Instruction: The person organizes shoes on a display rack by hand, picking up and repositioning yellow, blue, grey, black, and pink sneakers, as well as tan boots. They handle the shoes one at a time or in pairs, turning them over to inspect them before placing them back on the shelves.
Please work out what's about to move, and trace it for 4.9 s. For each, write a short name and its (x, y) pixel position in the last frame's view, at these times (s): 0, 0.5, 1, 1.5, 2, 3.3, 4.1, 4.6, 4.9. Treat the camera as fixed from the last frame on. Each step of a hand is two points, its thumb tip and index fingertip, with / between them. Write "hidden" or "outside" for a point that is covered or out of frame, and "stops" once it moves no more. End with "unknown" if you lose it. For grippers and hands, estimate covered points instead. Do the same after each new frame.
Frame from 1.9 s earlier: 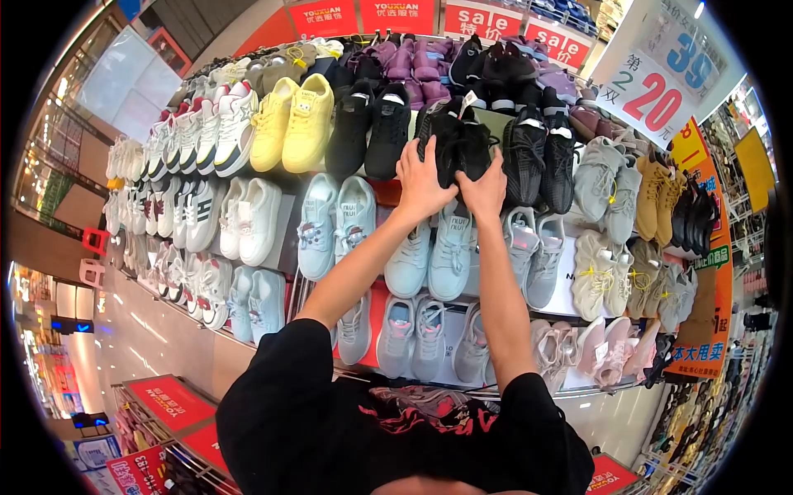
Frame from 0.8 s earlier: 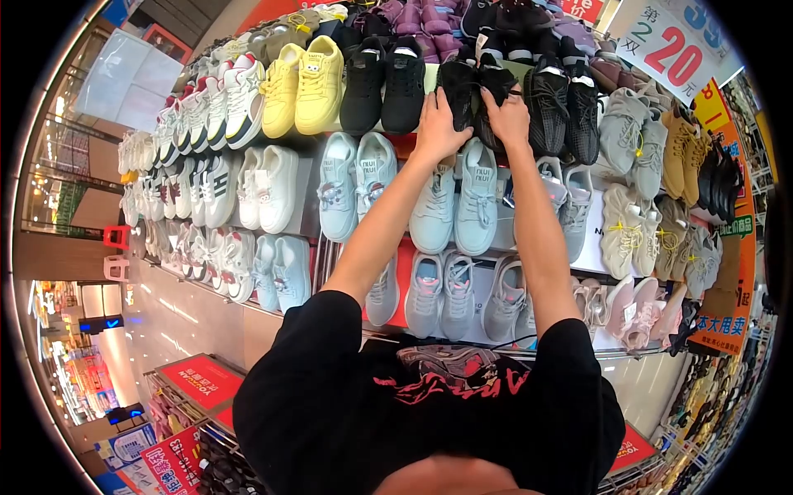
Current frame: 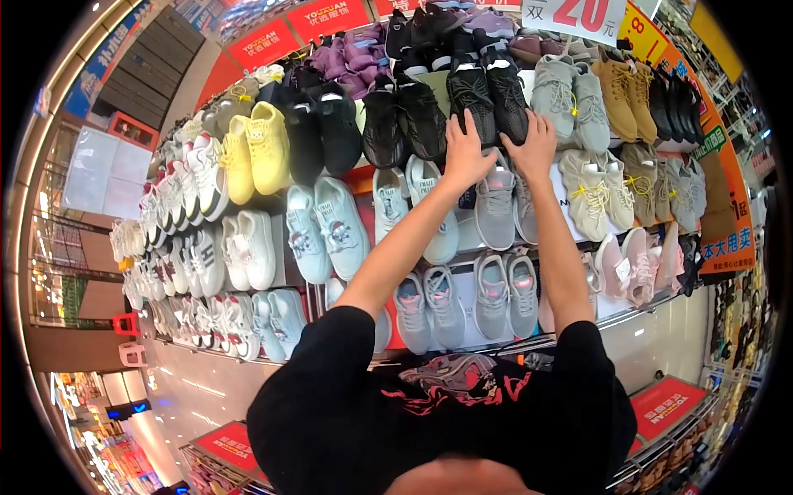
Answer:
left hand: (493, 153)/(464, 112) (492, 156)/(477, 124) (397, 175)/(358, 161) (396, 159)/(360, 146) (398, 159)/(363, 149) (412, 231)/(384, 205) (412, 231)/(388, 210) (479, 143)/(469, 149) (481, 134)/(477, 143)
right hand: (507, 132)/(529, 111) (509, 134)/(521, 124) (411, 116)/(431, 86) (402, 105)/(428, 79) (404, 103)/(429, 81) (466, 192)/(479, 171) (493, 223)/(516, 209) (526, 129)/(525, 139) (522, 129)/(520, 142)

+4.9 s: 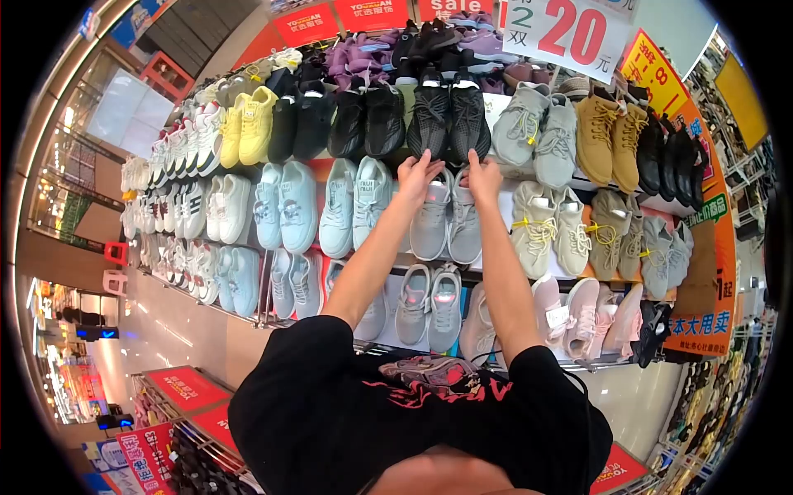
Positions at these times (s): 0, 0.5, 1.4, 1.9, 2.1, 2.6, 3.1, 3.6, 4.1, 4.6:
left hand: (427, 148)/(428, 156) (424, 149)/(425, 155) (473, 160)/(471, 163) (511, 156)/(509, 158) (524, 164)/(521, 163) (521, 161)/(519, 160) (519, 156)/(518, 154) (520, 158)/(518, 159) (522, 161)/(517, 163) (532, 235)/(525, 208)
right hand: (471, 150)/(472, 163) (472, 150)/(476, 162) (534, 179)/(553, 174) (545, 137)/(576, 123) (550, 135)/(572, 113) (545, 132)/(570, 114) (549, 123)/(570, 110) (548, 125)/(566, 112) (548, 125)/(566, 113) (539, 194)/(561, 183)

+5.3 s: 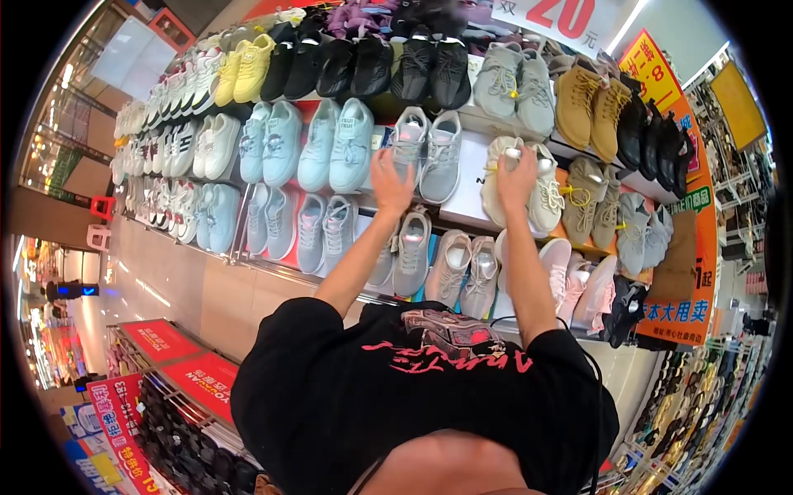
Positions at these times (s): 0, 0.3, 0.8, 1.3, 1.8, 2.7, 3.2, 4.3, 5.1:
cream knit sneaker with yellow tie: (501, 181) (501, 181) (501, 181) (501, 181) (501, 181) (491, 164) stops
cream knit sneaker: (544, 192) (544, 192) (544, 192) (544, 192) (544, 192) (527, 174) stops
left hand: (410, 165)/(391, 146) (415, 195)/(385, 159) (407, 198)/(383, 158) (405, 196)/(380, 155) (421, 197)/(400, 167) (500, 206)/(470, 159) (499, 216)/(470, 161) (490, 218)/(477, 158) (485, 223)/(472, 158)
right hand: (500, 156)/(518, 145) (429, 186)/(464, 162) (424, 189)/(458, 159) (423, 182)/(453, 153) (505, 183)/(522, 173) (510, 193)/(542, 186) (510, 195)/(542, 187) (526, 197)/(542, 191) (527, 199)/(542, 192)

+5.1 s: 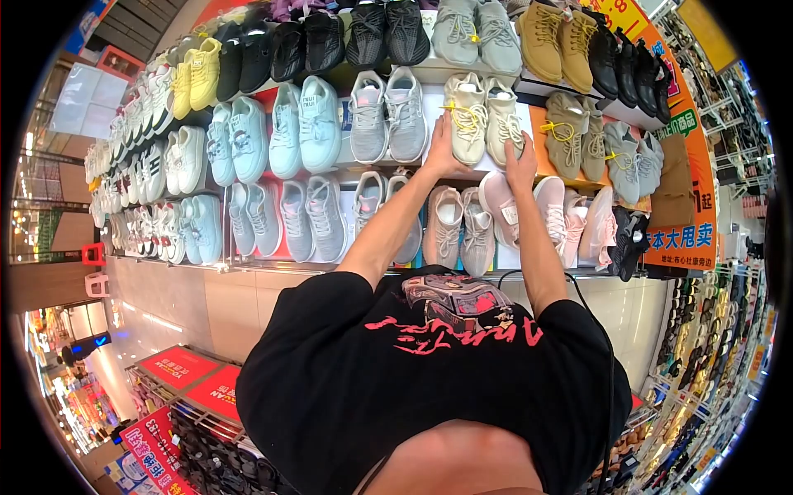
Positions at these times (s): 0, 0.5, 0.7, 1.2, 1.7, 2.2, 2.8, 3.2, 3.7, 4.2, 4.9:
pink sneaker with white paper tag: (501, 209) (501, 209) (501, 209) (501, 209) (501, 209) (501, 209) (506, 210) (505, 210) (513, 228) (513, 233) (521, 233)
left hand: (470, 173)/(443, 110) (464, 178)/(442, 134) (429, 221)/(413, 191) (385, 240)/(351, 225) (381, 233)/(351, 220) (394, 230)/(361, 212) (475, 241)/(482, 217) (467, 234)/(472, 221) (453, 226)/(463, 215) (460, 226)/(468, 215) (465, 218)/(467, 200)
right hand: (508, 141)/(523, 132) (509, 155)/(526, 143) (464, 196)/(467, 183) (394, 239)/(417, 194) (392, 225)/(411, 183) (438, 215)/(445, 192) (514, 227)/(532, 229) (516, 227)/(528, 225) (526, 243)/(534, 244) (535, 256)/(549, 254) (550, 265)/(548, 258)

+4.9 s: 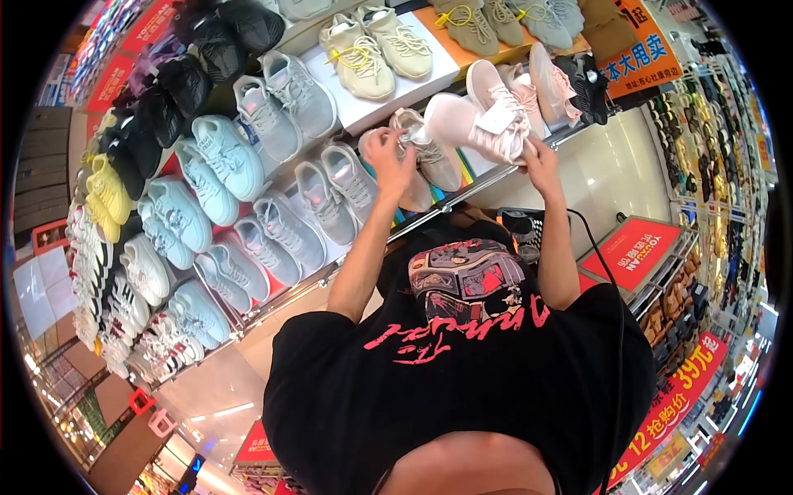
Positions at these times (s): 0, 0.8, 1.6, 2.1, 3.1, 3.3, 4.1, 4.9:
pink sneaker with white laces: (494, 94) (494, 94) (529, 90) (510, 121) (492, 106) stops
left hand: (414, 148)/(404, 131) (464, 143)/(461, 117) (483, 130)/(459, 118) (484, 136)/(462, 128) (488, 140)/(448, 123) (478, 136)/(446, 125) (414, 167)/(382, 160) (469, 118)/(443, 100)
right hand: (524, 146)/(518, 139) (504, 87)/(518, 78) (538, 111)/(520, 71) (518, 119)/(510, 108) (485, 119)/(502, 90) (484, 120)/(498, 90) (434, 162)/(430, 114) (522, 96)/(523, 82)

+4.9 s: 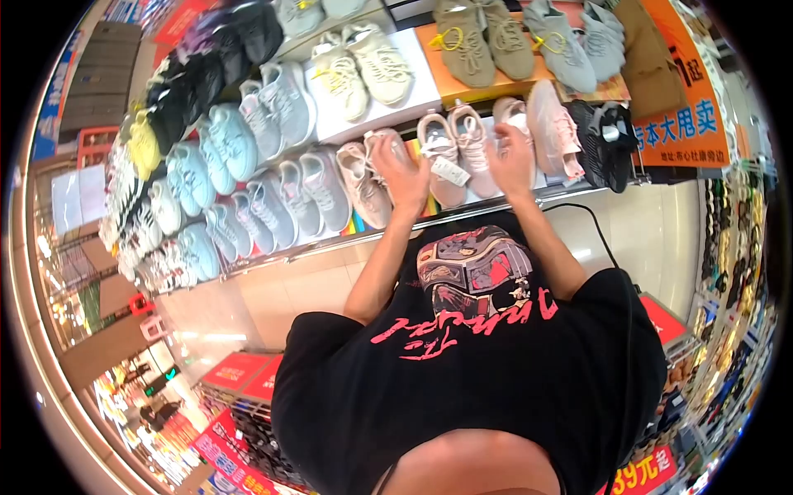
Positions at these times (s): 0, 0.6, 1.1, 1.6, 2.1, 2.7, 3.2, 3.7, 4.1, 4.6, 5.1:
peach-pink sneaker with pink laces: (554, 130) (552, 128) (582, 182) (567, 178) (558, 134) (579, 120) stops
black sneaker with white stuffing: (591, 144) (591, 144) (591, 144) (591, 144) (591, 144) (591, 144) (594, 140) (595, 145) (609, 142) (616, 161) (596, 150)
left hand: (421, 157)/(392, 135) (515, 172)/(515, 147) (508, 154)/(506, 135) (525, 147)/(521, 113) (528, 145)/(508, 114) (537, 138)/(524, 110) (608, 154)/(595, 133) (596, 148)/(596, 142) (616, 156)/(617, 152) (616, 133)/(618, 122) (614, 172)/(587, 144)
right hand: (490, 142)/(497, 127) (560, 143)/(560, 139) (613, 189)/(608, 184) (585, 154)/(578, 150) (562, 117)/(558, 116) (598, 122)/(604, 110) (611, 153)/(634, 134) (623, 159)/(642, 142) (624, 161)/(641, 147) (628, 164)/(643, 144) (622, 154)/(637, 136)

